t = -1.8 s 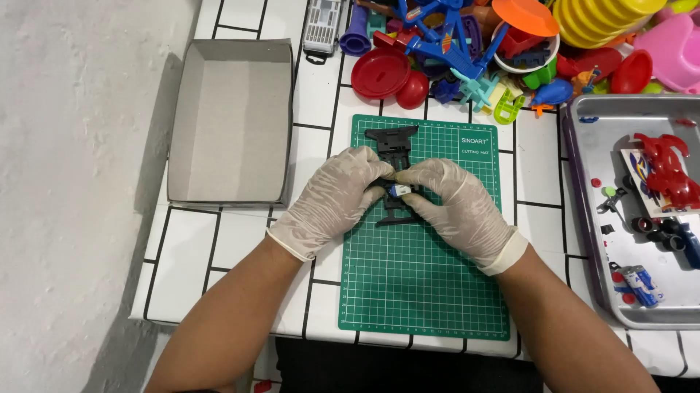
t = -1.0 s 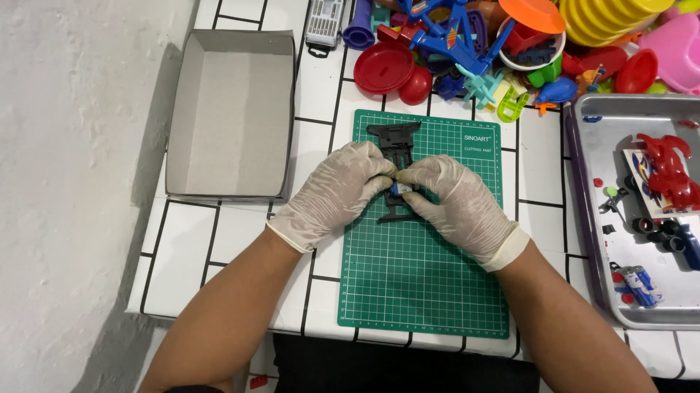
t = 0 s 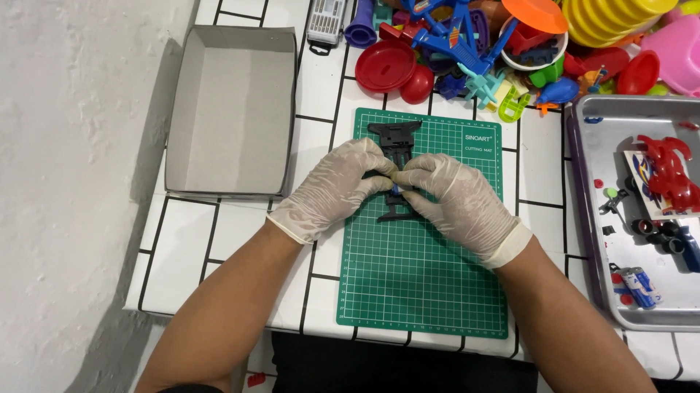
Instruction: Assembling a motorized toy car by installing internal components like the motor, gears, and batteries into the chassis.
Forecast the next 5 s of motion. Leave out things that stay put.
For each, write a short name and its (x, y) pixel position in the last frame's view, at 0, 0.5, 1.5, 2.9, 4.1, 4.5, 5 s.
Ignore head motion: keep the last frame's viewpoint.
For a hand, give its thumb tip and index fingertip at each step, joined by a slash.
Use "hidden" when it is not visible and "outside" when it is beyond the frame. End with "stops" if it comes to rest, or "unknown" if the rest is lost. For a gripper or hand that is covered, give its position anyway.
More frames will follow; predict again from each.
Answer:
black toy car chassis: (397, 167) (397, 167) (396, 168) (412, 166) (442, 139) (438, 145) (446, 159)
small silver and blue motor: (397, 189) (396, 190) (392, 192) (406, 190) (426, 170) (426, 174) (438, 189)
left hand: (394, 184)/(397, 177) (395, 184)/(396, 175) (393, 184)/(397, 175) (403, 186)/(404, 169) (432, 177)/(424, 139) (436, 174)/(426, 126) (447, 186)/(440, 132)
right hand: (405, 191)/(397, 182) (406, 189)/(398, 182) (400, 193)/(394, 187) (441, 167)/(441, 169) (427, 155)/(423, 147) (430, 160)/(422, 149) (468, 135)/(454, 122)

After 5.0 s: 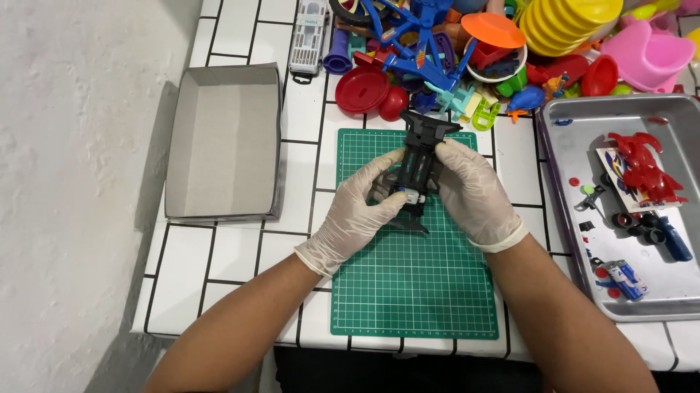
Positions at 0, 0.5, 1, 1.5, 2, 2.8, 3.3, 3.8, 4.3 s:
black toy car chassis: (417, 169) (416, 171) (420, 172) (432, 177) (432, 182) (428, 180) (427, 182) (409, 157) (412, 154)
small silver and blue motor: (410, 196) (409, 198) (414, 196) (434, 203) (433, 208) (429, 205) (429, 207) (411, 183) (410, 182)
left hand: (418, 194)/(408, 145) (419, 195)/(410, 149) (427, 193)/(412, 146) (456, 205)/(440, 160) (446, 208)/(434, 168) (443, 205)/(432, 165) (437, 205)/(423, 159) (416, 184)/(395, 139) (411, 184)/(393, 140)
right hand: (435, 146)/(422, 135) (432, 150)/(423, 141) (442, 141)/(433, 120) (428, 162)/(442, 120) (431, 164)/(439, 124) (442, 162)/(439, 122) (434, 161)/(436, 127) (462, 139)/(457, 153) (442, 154)/(431, 161)

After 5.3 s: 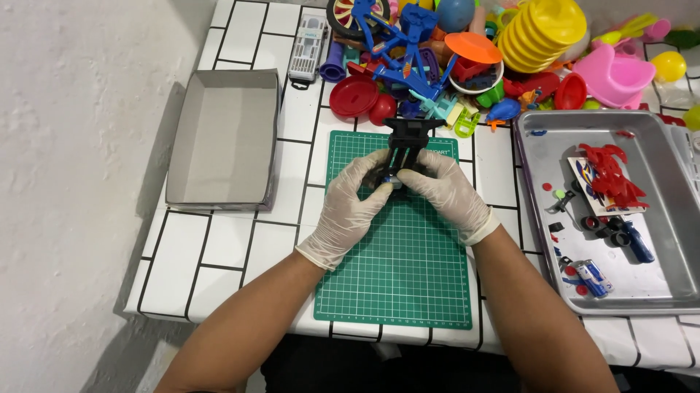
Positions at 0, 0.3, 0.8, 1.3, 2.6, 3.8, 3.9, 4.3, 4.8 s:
black toy car chassis: (404, 158) (407, 156) (411, 160) (408, 162) (393, 188) (402, 190) stops
small silver and blue motor: (393, 181) (394, 183) (399, 187) (402, 187) (395, 205) (402, 204) stops
left hand: (395, 183)/(389, 152) (400, 185)/(392, 153) (402, 188)/(393, 153) (404, 187)/(392, 153) (391, 202)/(381, 185) (393, 180)/(395, 146) (391, 177)/(392, 142) (400, 191)/(378, 121) (403, 195)/(385, 128)
right hand: (382, 172)/(385, 167) (390, 173)/(387, 166) (393, 178)/(390, 168) (394, 175)/(389, 162) (423, 166)/(413, 148) (467, 259)/(476, 273) (478, 252)/(476, 260) (473, 244)/(494, 201) (472, 241)/(492, 203)

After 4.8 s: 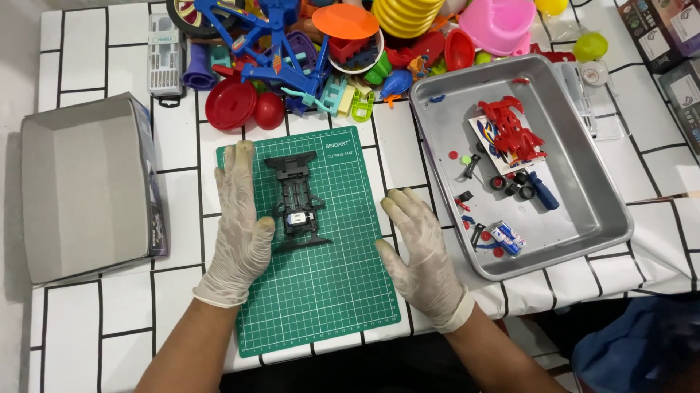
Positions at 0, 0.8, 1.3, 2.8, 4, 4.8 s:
black rubber toy tire: (498, 183) (498, 183) (499, 182) (468, 187) (346, 173) (348, 173)
black plastic wheel hub: (511, 190) (511, 190) (515, 186) (454, 177) (337, 168) (341, 174)
left hand: (266, 229)/(248, 145) (247, 222)/(253, 158) (248, 215)/(258, 162) (463, 188)/(460, 164) (343, 177)/(336, 160) (346, 188)/(338, 162)
right hand: (376, 241)/(383, 200) (614, 249)/(563, 167) (506, 196)/(504, 176) (450, 194)/(461, 175) (340, 182)/(349, 165) (348, 185)/(351, 160)

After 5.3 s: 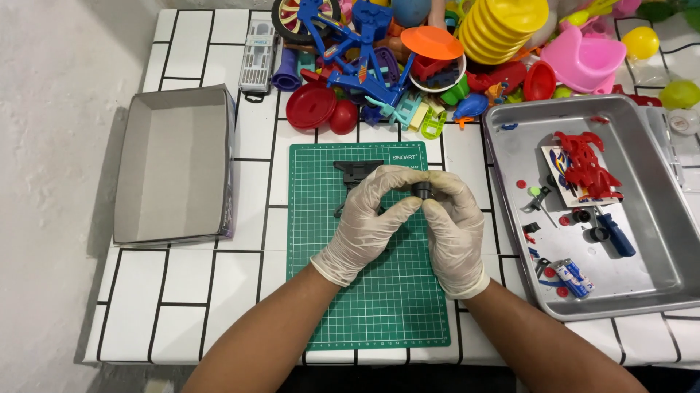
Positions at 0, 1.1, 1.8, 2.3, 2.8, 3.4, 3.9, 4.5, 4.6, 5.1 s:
black rubber toy tire: (424, 190) (420, 189) (426, 193) (425, 192) (419, 187) (418, 188) (426, 183) (395, 204) stops
black plastic wheel hub: (417, 190) (415, 187) (421, 193) (422, 192) (417, 187) (417, 188) (424, 183) (394, 204) stops
left hand: (425, 199)/(423, 173) (421, 193)/(419, 172) (422, 194)/(424, 176) (421, 193)/(423, 178) (420, 189)/(419, 171) (415, 182)/(417, 173) (406, 180)/(412, 166) (354, 166)/(368, 151) (357, 168)/(370, 154) (399, 184)/(403, 168)
right hand: (424, 200)/(427, 178) (420, 200)/(429, 174) (426, 201)/(433, 185) (424, 201)/(430, 190) (421, 197)/(428, 176) (420, 199)/(427, 176) (421, 192)/(430, 171) (396, 211)/(391, 198) (398, 212)/(392, 195) (400, 217)/(402, 189)

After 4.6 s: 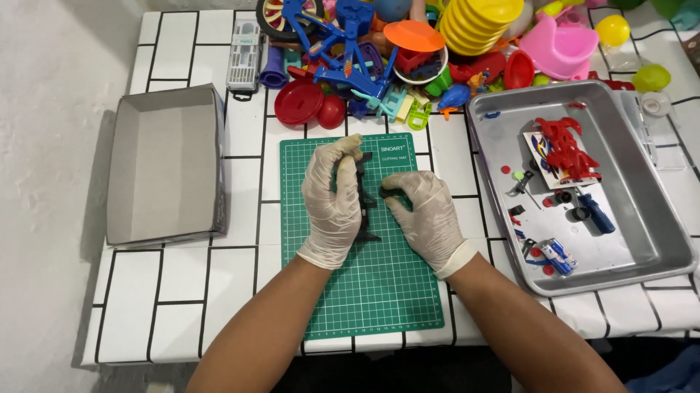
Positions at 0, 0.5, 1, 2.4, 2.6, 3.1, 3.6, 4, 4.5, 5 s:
black rubber toy tire: (582, 213) (582, 213) hidden (544, 175) (468, 153) (388, 156) (392, 168) (389, 169) (385, 170) (387, 176)
black plastic wheel hub: hidden hidden hidden (489, 172) (422, 159) (374, 162) (383, 173) (383, 173) (378, 171) (381, 177)
left hand: (345, 155)/(357, 141) (386, 169)/(390, 154) (506, 214)/(510, 202) (486, 175)/(496, 158) (423, 162)/(420, 140) (372, 163)/(369, 150) (383, 175)/(379, 165) (384, 176)/(380, 166) (386, 180)/(376, 156) (389, 185)/(380, 163)
right hand: (388, 201)/(382, 185) (390, 206)/(391, 177) (547, 217)/(543, 195) (545, 187)/(558, 150) (471, 160)/(477, 130) (396, 155)/(387, 140) (399, 170)/(389, 157) (397, 173)/(389, 155) (389, 182)/(392, 153) (390, 187)/(394, 160)

